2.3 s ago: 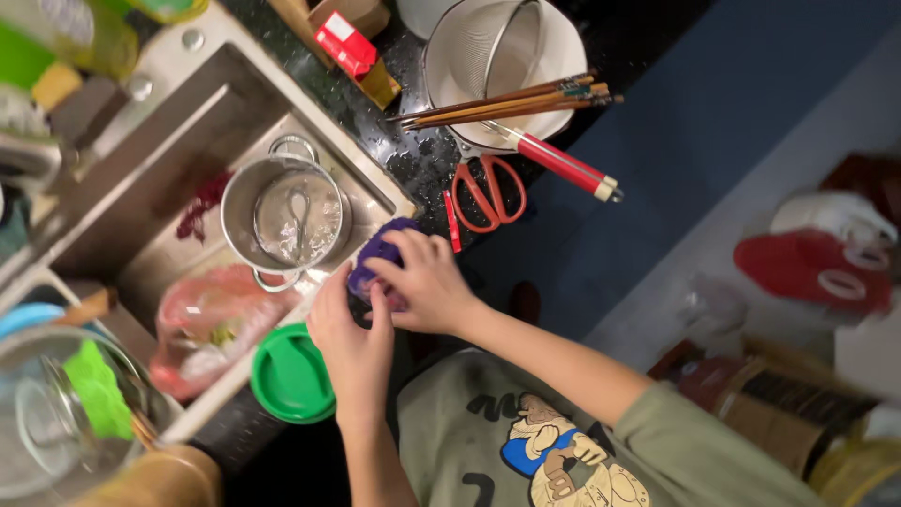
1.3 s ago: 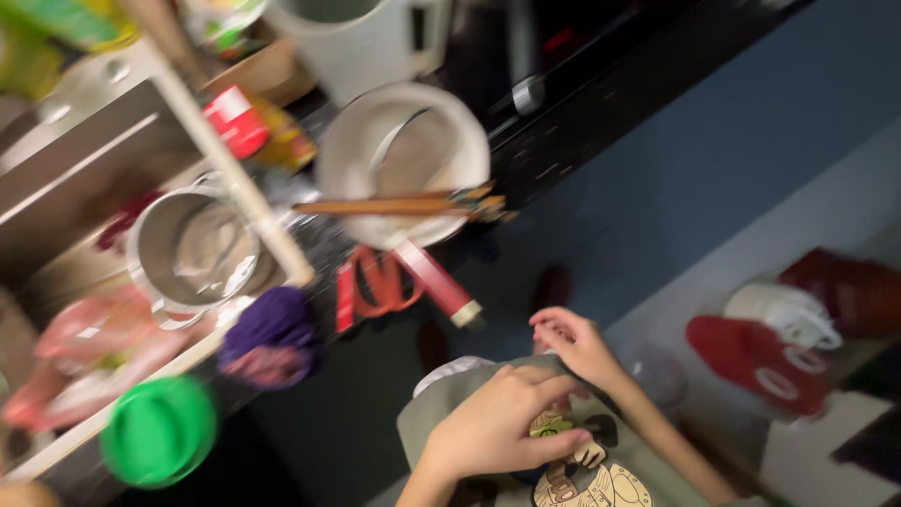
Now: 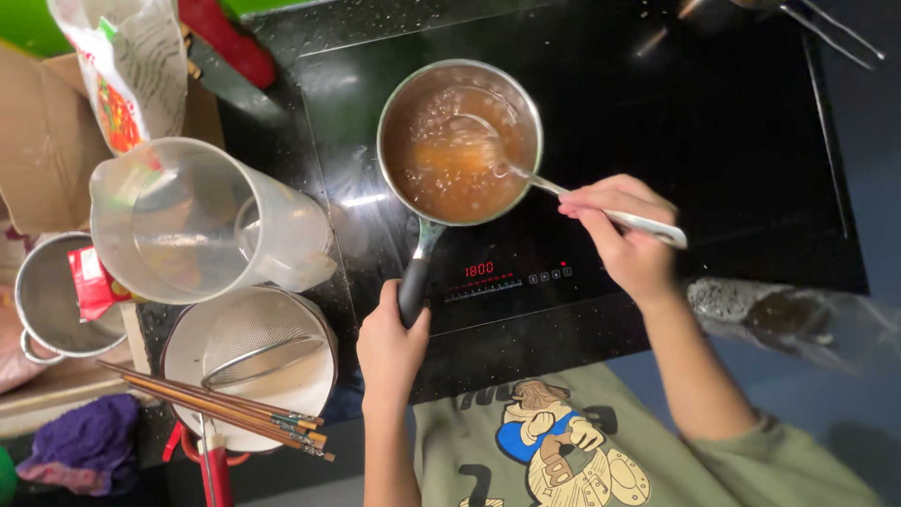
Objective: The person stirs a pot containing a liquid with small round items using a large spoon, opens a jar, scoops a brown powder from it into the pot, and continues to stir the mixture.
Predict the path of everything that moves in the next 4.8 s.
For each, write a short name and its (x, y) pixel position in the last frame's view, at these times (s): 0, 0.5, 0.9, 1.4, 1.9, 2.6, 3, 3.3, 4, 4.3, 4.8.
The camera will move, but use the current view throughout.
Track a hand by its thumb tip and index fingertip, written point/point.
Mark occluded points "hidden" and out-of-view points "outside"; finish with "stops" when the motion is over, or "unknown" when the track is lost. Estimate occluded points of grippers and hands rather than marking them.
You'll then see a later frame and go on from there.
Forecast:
steel ladle: (542, 183) (519, 191) (571, 203) (517, 173) (575, 194) (549, 212) (575, 197) (565, 191) (537, 200) (562, 193) (563, 204)
left hand: (424, 306)/(403, 286) (428, 311)/(409, 296) (432, 311)/(389, 308) (429, 314)/(428, 299) (428, 312)/(428, 295) (427, 311)/(430, 304) stops
right hand: (584, 202)/(574, 193) (558, 213)/(540, 212) (609, 229)/(594, 229) (559, 208)/(541, 205) (619, 213)/(600, 218) (606, 228)/(585, 232) (607, 232)/(594, 236) (594, 222)/(584, 230) (624, 223)/(615, 231) (639, 225)/(627, 240) (604, 256)/(590, 268)

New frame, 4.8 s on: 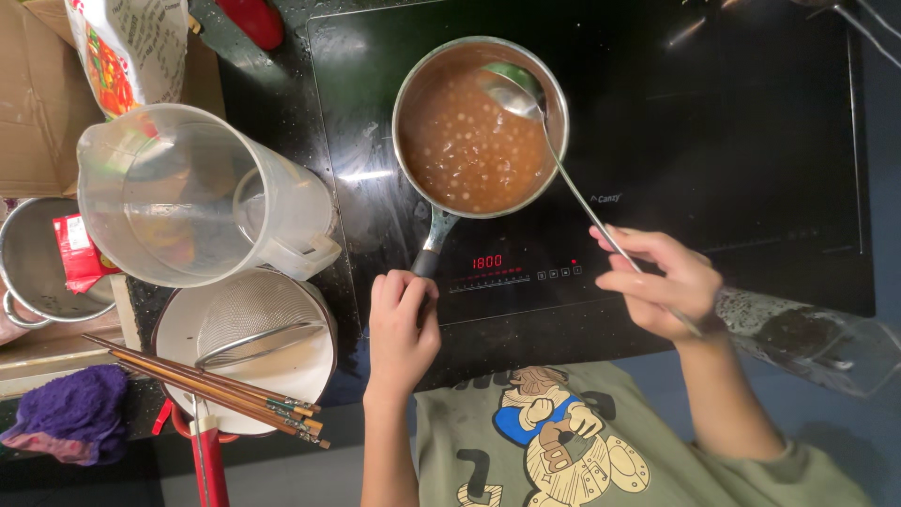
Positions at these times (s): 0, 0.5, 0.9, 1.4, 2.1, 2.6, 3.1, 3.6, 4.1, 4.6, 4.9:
steel ladle: (580, 200) (545, 164) (527, 190) (552, 193) (560, 193) (560, 194) (557, 193) (557, 171) (557, 208) (542, 157) (537, 194)
right hand: (618, 257)/(603, 269) (582, 202)/(570, 221) (598, 215)/(586, 230) (647, 219)/(644, 223) (660, 224)/(658, 231) (648, 223)/(655, 231) (652, 227)/(657, 234) (615, 215)/(595, 228) (626, 224)/(607, 240) (606, 187)/(584, 197) (614, 210)/(592, 224)

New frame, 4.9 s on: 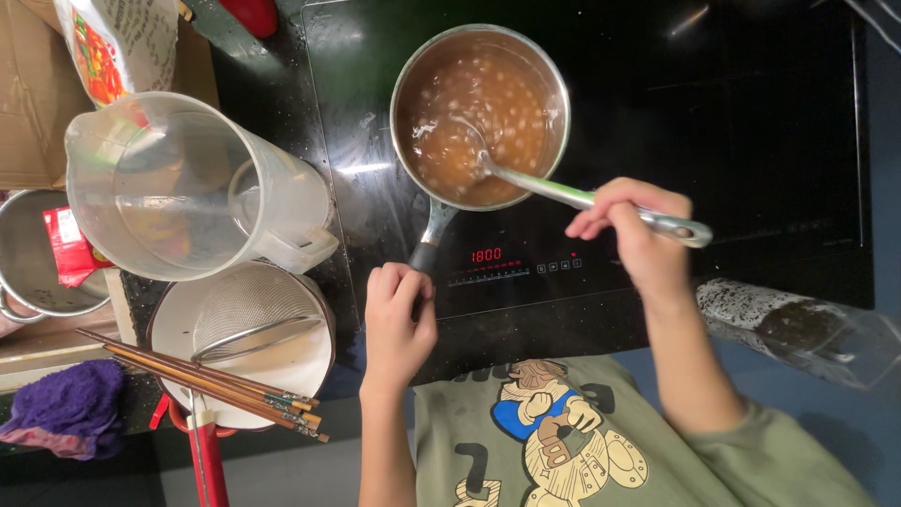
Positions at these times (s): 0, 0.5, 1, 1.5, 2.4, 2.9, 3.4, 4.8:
steel ladle: (539, 186) (569, 156) (568, 201) (541, 145) (534, 147) (595, 185) (536, 147) (533, 187)
right hand: (617, 203)/(595, 217) (624, 186)/(604, 199) (637, 219)/(614, 226) (606, 174)/(588, 181) (606, 159)/(589, 167) (662, 184)/(637, 186) (604, 164)/(582, 168) (603, 210)/(591, 221)

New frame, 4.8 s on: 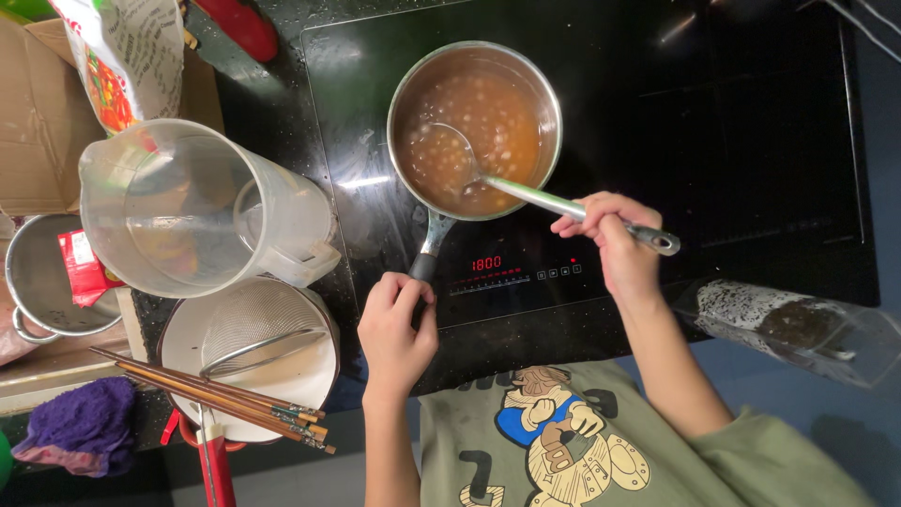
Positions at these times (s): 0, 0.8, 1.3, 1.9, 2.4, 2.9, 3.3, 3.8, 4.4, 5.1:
steel ladle: (528, 194) (561, 193) (571, 189) (578, 210) (573, 223) (565, 229) (563, 224) (577, 187) (554, 191) (563, 197)
steel saucepan with black handle: (474, 132) (476, 132) (477, 132) (476, 135) (476, 140) (467, 136) (473, 151) (478, 155) (476, 151) (482, 145)
right hand: (598, 215)/(586, 226) (659, 225)/(654, 237) (676, 228)/(669, 243) (658, 256)/(644, 271) (627, 275)/(609, 289) (613, 284)/(594, 293) (609, 268)/(593, 278) (648, 234)/(633, 235) (624, 231)/(609, 230) (654, 234)/(646, 239)

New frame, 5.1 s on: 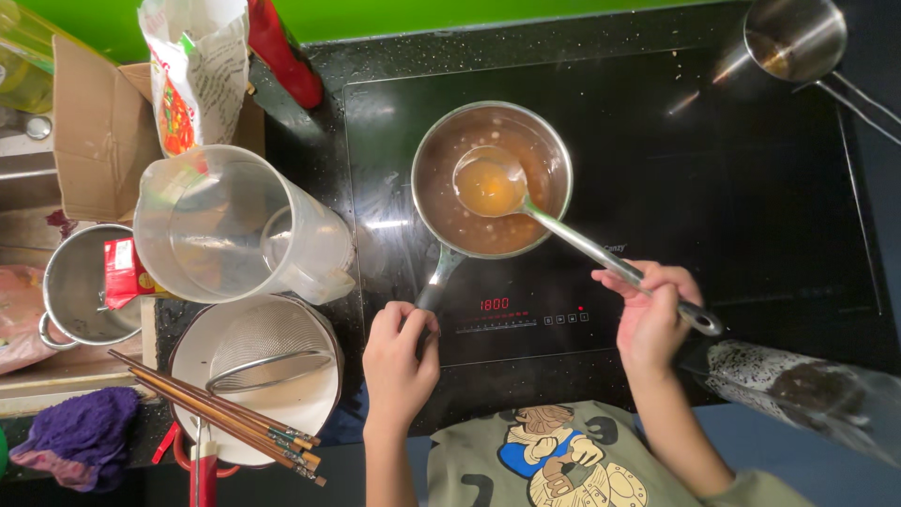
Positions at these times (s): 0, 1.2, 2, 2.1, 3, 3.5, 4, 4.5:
steel ladle: (569, 235) (559, 244) (571, 222) (576, 221) (600, 230) (564, 228) (551, 247) (575, 233)
right hand: (656, 276)/(648, 280) (637, 276)/(621, 285) (667, 250)/(666, 255) (668, 249)/(669, 256) (665, 272)/(641, 289) (634, 260)/(615, 274) (638, 266)/(631, 273) (677, 268)/(666, 276)

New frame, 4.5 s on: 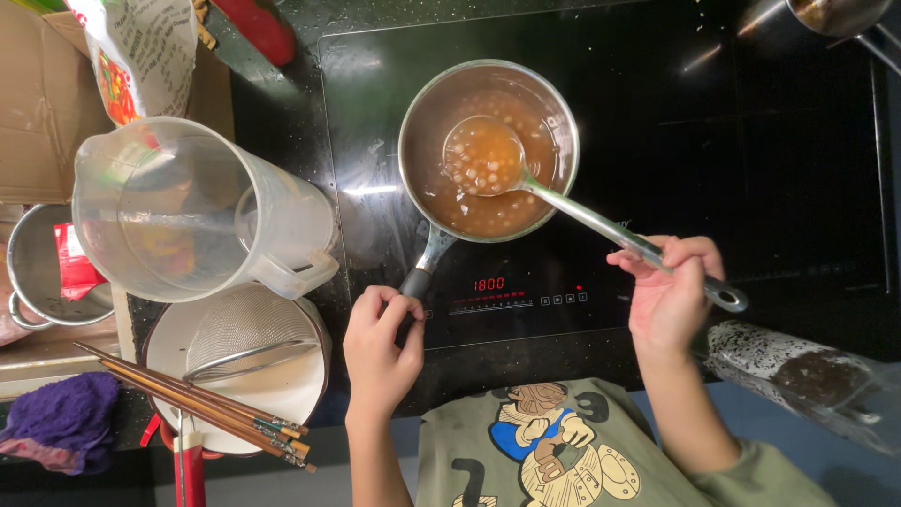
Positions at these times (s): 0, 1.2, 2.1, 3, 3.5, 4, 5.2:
steel ladle: (572, 208) (596, 226) (564, 205) (563, 208) (603, 221) (605, 216) (562, 208)
right hand: (679, 247)/(668, 256) (696, 302)/(671, 302) (653, 241)/(639, 246) (670, 243)/(662, 249) (710, 292)/(684, 298) (691, 264)/(670, 267) (668, 240)/(662, 245)

